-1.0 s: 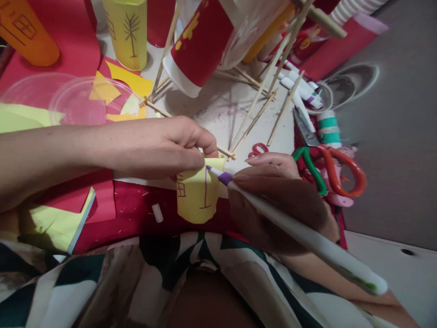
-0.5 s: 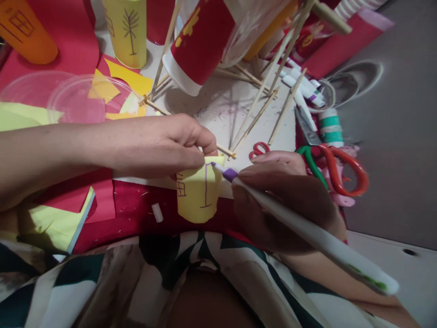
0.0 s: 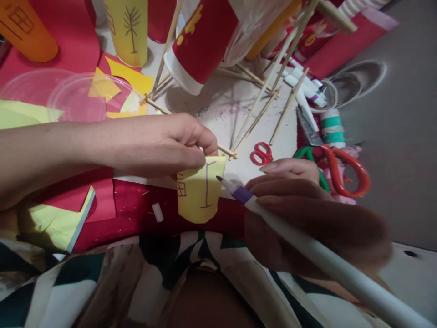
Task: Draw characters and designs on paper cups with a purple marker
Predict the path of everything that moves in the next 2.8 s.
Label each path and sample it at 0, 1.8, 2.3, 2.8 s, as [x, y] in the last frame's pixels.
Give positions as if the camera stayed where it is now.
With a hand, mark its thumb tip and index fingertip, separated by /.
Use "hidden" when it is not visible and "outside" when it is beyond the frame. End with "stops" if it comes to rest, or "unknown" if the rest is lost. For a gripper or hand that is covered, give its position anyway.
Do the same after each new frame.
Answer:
white marker with purple tip: [311, 249] hidden hidden [296, 245]

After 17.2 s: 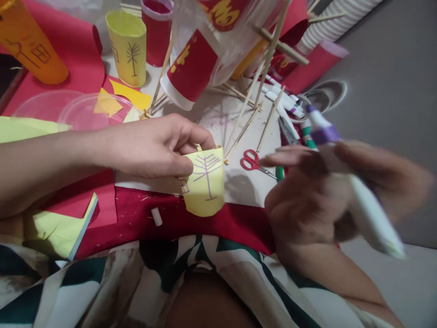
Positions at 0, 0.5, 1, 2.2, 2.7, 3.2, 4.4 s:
white marker with purple tip: [289, 208] [301, 171] [361, 186] hidden [330, 264] [280, 253] [304, 265]
yellow paper cup with tree and character: [203, 182] [218, 218] [245, 205] [218, 184] [203, 192] [200, 195] [202, 196]
left hand: [192, 176]/[214, 177] [204, 207]/[242, 189] [213, 167]/[218, 103] [237, 155]/[229, 161] [220, 159]/[219, 169] [217, 162]/[216, 172] [219, 158]/[219, 167]

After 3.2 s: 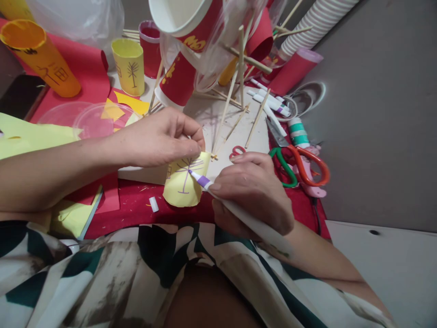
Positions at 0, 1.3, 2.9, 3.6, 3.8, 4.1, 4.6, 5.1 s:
white marker with purple tip: [240, 215] [256, 221] [290, 159] [317, 156] [302, 163] [369, 156] [375, 167] [318, 169]
yellow paper cup with tree and character: [186, 179] [186, 178] [188, 183] [231, 143] [220, 149] [215, 150] [227, 112] outside
left hand: [198, 152]/[198, 160] [197, 147]/[198, 155] [206, 151]/[204, 160] [220, 135]/[209, 103] [221, 186]/[224, 120] [217, 185]/[224, 136] [188, 201]/[237, 91] outside
right hand: [206, 199]/[209, 199] [223, 198]/[219, 203] [265, 163]/[253, 137] [275, 141]/[300, 123] [256, 150]/[280, 132] [305, 147]/[363, 113] [324, 152]/[372, 118] [271, 156]/[300, 127]

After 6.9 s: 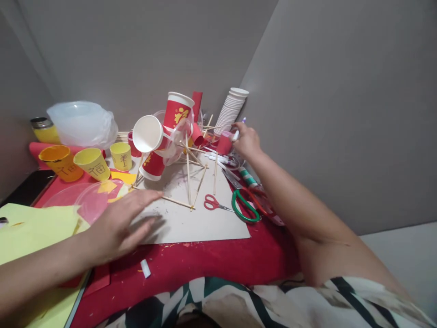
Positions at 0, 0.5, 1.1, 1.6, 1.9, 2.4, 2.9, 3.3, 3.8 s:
white marker with purple tip: [238, 131] [238, 133] [226, 224] [208, 209] [203, 212] [206, 207] [203, 214] [203, 218] [206, 222]
red paper-wrapped cup: [225, 143] [228, 142] [190, 231] [179, 227] [179, 228] [177, 224] [179, 229] [180, 230] [183, 235]
left hand: [150, 221]/[165, 195] [172, 237]/[188, 217] [186, 263]/[184, 193] [181, 241]/[186, 202] [187, 249]/[189, 208] [181, 244]/[188, 223] [185, 248]/[189, 215] [186, 247]/[193, 215] [174, 237]/[182, 216]
right hand: [231, 137]/[230, 127] [227, 132]/[231, 128] [204, 237]/[194, 228] [188, 221]/[184, 204] [187, 226]/[181, 211] [190, 216]/[185, 202] [188, 220]/[180, 211] [188, 224]/[179, 213] [191, 230]/[183, 215]

